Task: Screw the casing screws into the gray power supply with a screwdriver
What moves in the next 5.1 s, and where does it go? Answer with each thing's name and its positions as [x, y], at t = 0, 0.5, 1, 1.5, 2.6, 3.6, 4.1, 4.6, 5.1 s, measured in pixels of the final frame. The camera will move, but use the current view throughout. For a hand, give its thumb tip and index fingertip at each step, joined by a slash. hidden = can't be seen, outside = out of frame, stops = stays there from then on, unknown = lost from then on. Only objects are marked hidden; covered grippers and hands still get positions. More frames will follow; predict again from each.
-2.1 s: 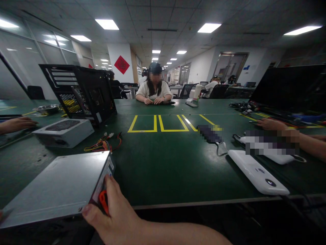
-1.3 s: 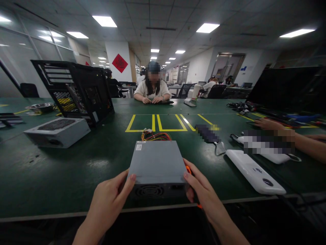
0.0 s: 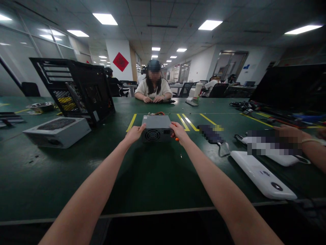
orange and black screwdriver: [176, 138] [189, 137] [189, 138] [188, 138] [177, 144] [166, 185] [162, 181] [162, 168] [161, 168]
small silver screw: hidden hidden hidden hidden hidden [164, 153] [162, 151] [153, 142] [154, 143]
left hand: [146, 124]/[142, 135] [143, 123]/[147, 129] [164, 134]/[168, 142] [149, 148]/[152, 147] [153, 142]/[154, 141] [167, 150]/[164, 157] [165, 148]/[162, 156] [156, 137]/[154, 145] [156, 137]/[154, 145]
right hand: [171, 124]/[170, 122] [186, 121]/[185, 122] [187, 121]/[187, 122] [187, 120]/[187, 121] [179, 121]/[177, 131] outside [153, 237]/[151, 229] [167, 186]/[164, 168] [159, 170]/[160, 171]

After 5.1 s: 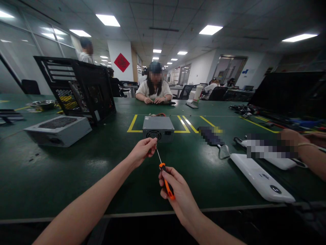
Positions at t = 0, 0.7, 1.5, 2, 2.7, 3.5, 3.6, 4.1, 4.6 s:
orange and black screwdriver: [163, 169] [170, 156] [170, 152] [171, 150] [170, 150] [173, 144] [174, 144] [170, 150] [170, 142]
small silver screw: [155, 144] [165, 134] [165, 134] [165, 134] [166, 135] [165, 134] [165, 134] hidden hidden
left hand: [158, 138]/[155, 146] [158, 138]/[160, 143] [158, 139]/[160, 142] [158, 140]/[158, 142] [160, 137]/[163, 133] [158, 140]/[161, 139] stops
right hand: [161, 171]/[161, 172] [168, 156]/[169, 157] [168, 150]/[169, 152] [169, 149]/[169, 149] [169, 148]/[167, 151] [176, 147]/[175, 144] [177, 147]/[177, 142] [166, 153]/[166, 151] [169, 151]/[168, 146]

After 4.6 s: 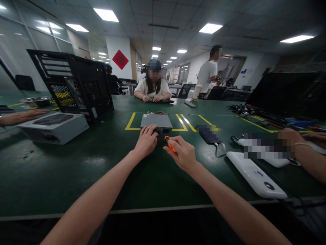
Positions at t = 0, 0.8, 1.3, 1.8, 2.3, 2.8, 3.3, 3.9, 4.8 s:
right hand: [167, 149]/[166, 144] [165, 153]/[164, 148] [167, 151]/[165, 146] [166, 152]/[162, 146] stops

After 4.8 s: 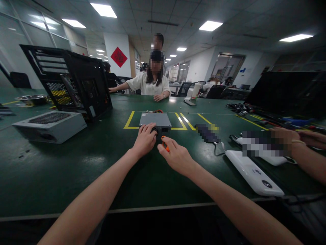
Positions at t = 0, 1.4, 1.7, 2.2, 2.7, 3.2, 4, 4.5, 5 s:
orange and black screwdriver: [164, 141] [163, 137] [165, 137] [168, 134] [168, 137] [168, 138] [169, 137] [168, 138] [165, 138]
right hand: [165, 149]/[159, 145] [167, 147]/[164, 140] [169, 147]/[164, 142] [170, 144]/[167, 139] [170, 146]/[167, 140] [171, 147]/[167, 142] [170, 147]/[169, 141] [169, 149]/[168, 142] [167, 149]/[163, 143]

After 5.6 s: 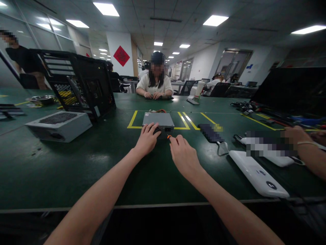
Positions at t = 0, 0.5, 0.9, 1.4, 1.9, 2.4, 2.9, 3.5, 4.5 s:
orange and black screwdriver: [169, 137] [170, 139] [170, 143] [169, 146] stops
right hand: [172, 145]/[170, 140] [173, 145]/[173, 142] [166, 146]/[169, 144] [167, 142]/[167, 144] [167, 143]/[167, 144] [166, 143]/[164, 146] [168, 143]/[164, 145] [168, 144]/[168, 145] [168, 144]/[167, 146]

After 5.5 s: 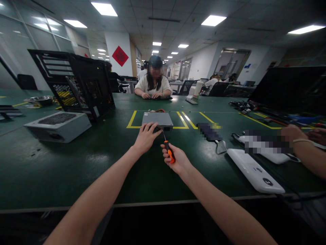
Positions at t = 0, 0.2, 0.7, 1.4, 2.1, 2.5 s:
orange and black screwdriver: [167, 146] [168, 148] [178, 162] [179, 166] [167, 172] [168, 171]
left hand: [155, 135]/[163, 131] [154, 135]/[163, 131] [149, 150]/[153, 148] [147, 152]/[148, 154] [158, 140]/[160, 142] [159, 141]/[161, 143]
right hand: [168, 145]/[163, 146] [169, 147]/[164, 148] [179, 162]/[174, 164] [179, 165]/[173, 167] [168, 175]/[163, 174] [170, 174]/[165, 174]

